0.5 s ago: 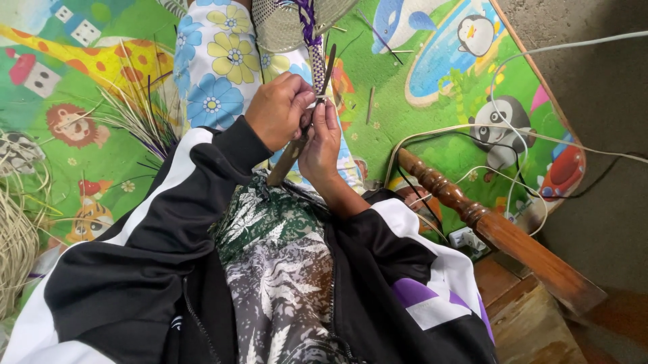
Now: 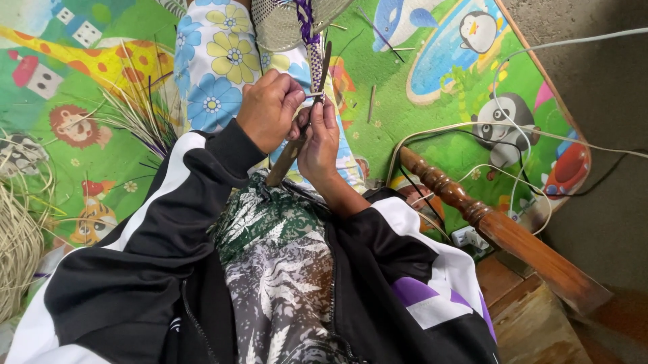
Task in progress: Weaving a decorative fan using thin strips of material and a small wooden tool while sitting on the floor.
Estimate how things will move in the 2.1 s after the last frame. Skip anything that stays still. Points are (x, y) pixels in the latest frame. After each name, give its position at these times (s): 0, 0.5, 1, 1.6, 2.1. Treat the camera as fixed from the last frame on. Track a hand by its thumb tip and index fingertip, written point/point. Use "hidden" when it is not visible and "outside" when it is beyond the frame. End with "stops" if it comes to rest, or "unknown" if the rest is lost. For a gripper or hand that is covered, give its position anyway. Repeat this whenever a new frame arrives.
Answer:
woven cream and purple fan: (301, 20) (299, 18) (305, 19) outside (211, 104)
knife with wooden handle: (308, 118) (308, 118) (347, 124) (351, 119) (395, 102)
short pale strip offcut: (312, 95) (317, 66) hidden hidden hidden
left hand: (303, 92)/(298, 98) (297, 65)/(294, 71) (226, 78)/(223, 71) (283, 36)/(279, 13) outside
right hand: (320, 105)/(313, 93) (317, 107)/(312, 99) (354, 109)/(347, 101) (372, 102)/(365, 93) (429, 85)/(418, 76)

